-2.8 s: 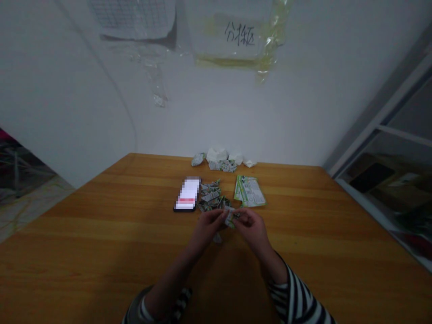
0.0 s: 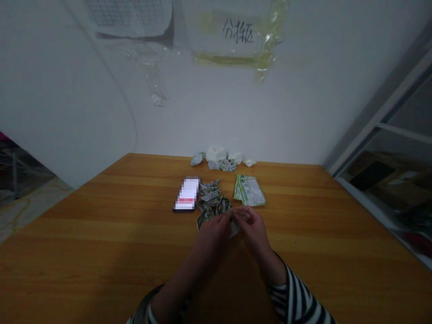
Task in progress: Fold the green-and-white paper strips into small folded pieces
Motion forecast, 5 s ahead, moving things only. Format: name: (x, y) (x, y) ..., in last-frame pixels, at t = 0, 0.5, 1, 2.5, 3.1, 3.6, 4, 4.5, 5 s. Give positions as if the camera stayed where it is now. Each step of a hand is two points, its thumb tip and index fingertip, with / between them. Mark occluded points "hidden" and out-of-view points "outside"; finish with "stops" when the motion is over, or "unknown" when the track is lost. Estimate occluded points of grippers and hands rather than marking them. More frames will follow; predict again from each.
green-and-white paper strip: (234, 225) (237, 223) (232, 226) (234, 216) (232, 222) (232, 220) stops
left hand: (227, 225)/(236, 211) (235, 226)/(240, 211) (229, 218)/(231, 220) (230, 219)/(236, 220) (229, 225)/(233, 216) (226, 223)/(229, 218) (229, 217)/(229, 218) (228, 215)/(224, 200) (226, 210)/(229, 221)
right hand: (233, 215)/(236, 212) (238, 214)/(239, 213) (234, 219)/(236, 213) (240, 215)/(231, 216) (235, 229)/(231, 213) (237, 223)/(235, 219) (239, 215)/(237, 215) stops

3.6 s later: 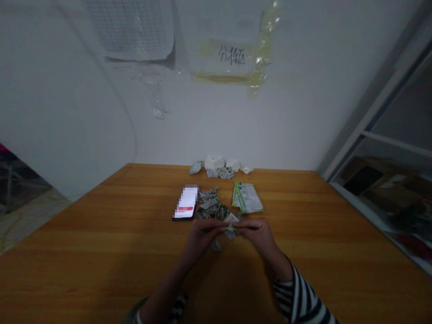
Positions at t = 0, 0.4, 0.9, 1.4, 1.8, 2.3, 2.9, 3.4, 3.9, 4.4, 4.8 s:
green-and-white paper strip: (231, 227) (231, 225) (231, 224) (232, 225) (233, 218) (219, 228) (229, 225) (229, 221) (231, 223) (230, 227) (234, 224)
left hand: (225, 229)/(228, 225) (227, 223)/(228, 225) (226, 221)/(223, 207) (224, 217)/(228, 228) (225, 221)/(226, 215) (218, 216)/(220, 211) (226, 223)/(225, 225) (226, 222)/(223, 227) (228, 224)/(218, 222) (228, 225)/(231, 223) (235, 232)/(241, 235)
right hand: (236, 230)/(234, 226) (237, 222)/(235, 222) (237, 220)/(237, 217) (237, 220)/(236, 217) (238, 222)/(237, 215) (233, 230)/(224, 226) (233, 223)/(235, 228) (235, 222)/(239, 230) (236, 221)/(238, 216) (236, 221)/(233, 224) (233, 224)/(231, 218)

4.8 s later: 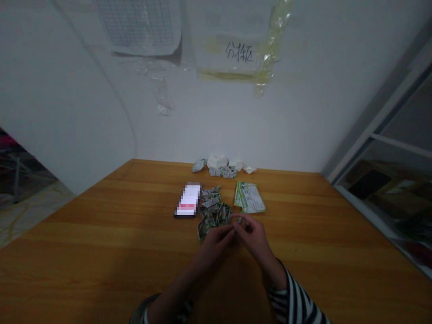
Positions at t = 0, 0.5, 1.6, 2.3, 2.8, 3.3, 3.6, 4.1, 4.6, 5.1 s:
green-and-white paper strip: (236, 224) hidden (229, 225) (233, 229) (231, 232) (229, 232) (231, 230) (228, 228) stops
left hand: (237, 232)/(243, 235) (238, 240)/(239, 229) (230, 223)/(229, 215) (232, 227)/(234, 221) (234, 231)/(235, 225) (231, 230)/(229, 216) (232, 225)/(228, 211) (227, 235)/(231, 218) (230, 232)/(236, 221) (223, 223)/(228, 222)
right hand: (235, 223)/(233, 218) (232, 233)/(224, 220) (234, 228)/(228, 230) (234, 225)/(232, 223) (235, 229)/(230, 228) (229, 229)/(228, 231) (232, 225)/(230, 234) (230, 226)/(226, 230) (233, 224)/(229, 232) (233, 220)/(229, 226)

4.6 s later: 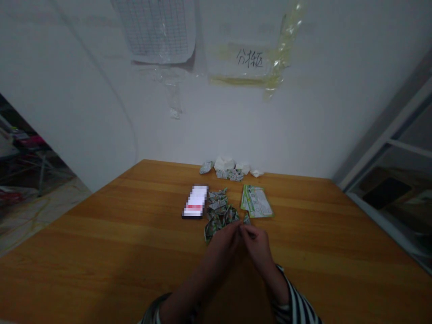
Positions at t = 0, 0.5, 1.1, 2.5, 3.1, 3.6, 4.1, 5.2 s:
green-and-white paper strip: (235, 230) (235, 230) (235, 238) (245, 228) (236, 230) (240, 228) (240, 227) (266, 228)
left hand: (237, 235)/(243, 224) (230, 226)/(235, 225) (234, 228)/(233, 235) (240, 235)/(236, 234) (231, 235)/(230, 237) (236, 228)/(227, 226) (229, 231)/(233, 220) (203, 206)/(200, 201)
right hand: (240, 227)/(236, 234) (240, 223)/(235, 229) (237, 229)/(233, 236) (252, 221)/(246, 222) (243, 236)/(237, 231) (241, 228)/(245, 226) (240, 234)/(236, 224) (272, 224)/(270, 224)

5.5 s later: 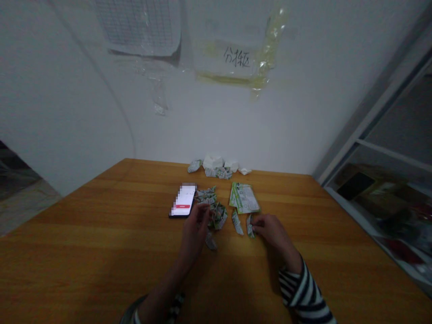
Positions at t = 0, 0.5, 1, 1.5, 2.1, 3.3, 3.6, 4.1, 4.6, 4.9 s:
green-and-white paper strip: (250, 227) (246, 227) (244, 225) (246, 227) (242, 221) (249, 216) stops
folded green-and-white paper strip: (238, 224) (238, 227) (239, 226) (240, 225) (237, 217) (241, 215) (241, 215) (243, 213) stops
left hand: (209, 211)/(209, 208) (234, 224)/(240, 223) (231, 229)/(239, 220) (238, 225)/(238, 225) (234, 220)/(239, 212) (240, 223)/(246, 208) (237, 225)/(245, 206) (240, 226)/(248, 209) (240, 228)/(243, 202) (241, 229)/(245, 205)
right hand: (253, 228)/(252, 229) (249, 223)/(248, 230) (246, 224)/(245, 230) (246, 224)/(246, 229) (239, 223)/(240, 228) (249, 220)/(251, 224) (252, 221)/(252, 223) stops

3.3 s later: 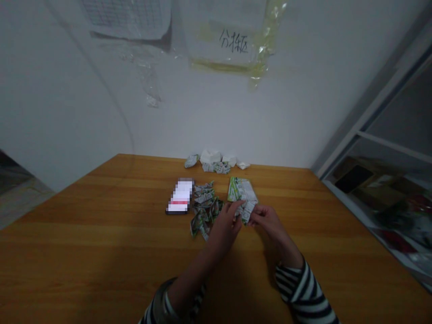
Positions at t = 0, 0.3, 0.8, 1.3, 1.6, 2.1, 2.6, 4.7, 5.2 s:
green-and-white paper strip: (248, 212) (252, 211) (249, 213) (249, 212) (250, 212) (248, 216) (191, 203) (203, 221) (204, 222)
folded green-and-white paper strip: (240, 211) (239, 210) (242, 208) (243, 207) (245, 208) (245, 219) (192, 205) (204, 221) (205, 222)
folded grey-white paper strip: (205, 233) (205, 233) (205, 233) (205, 233) (205, 233) (205, 233) (205, 233) (203, 224) (203, 225)
left hand: (238, 218)/(245, 203) (236, 220)/(244, 201) (238, 222)/(246, 204) (238, 224)/(242, 197) (240, 225)/(244, 200) (248, 232)/(249, 207) (200, 198)/(200, 206) unknown
right hand: (248, 216)/(250, 219) (251, 216)/(251, 218) (250, 219)/(251, 222) (251, 218)/(251, 222) (250, 218)/(251, 221) (249, 219)/(250, 221) (229, 220)/(226, 219) (208, 222)/(211, 227) (209, 224)/(211, 226)

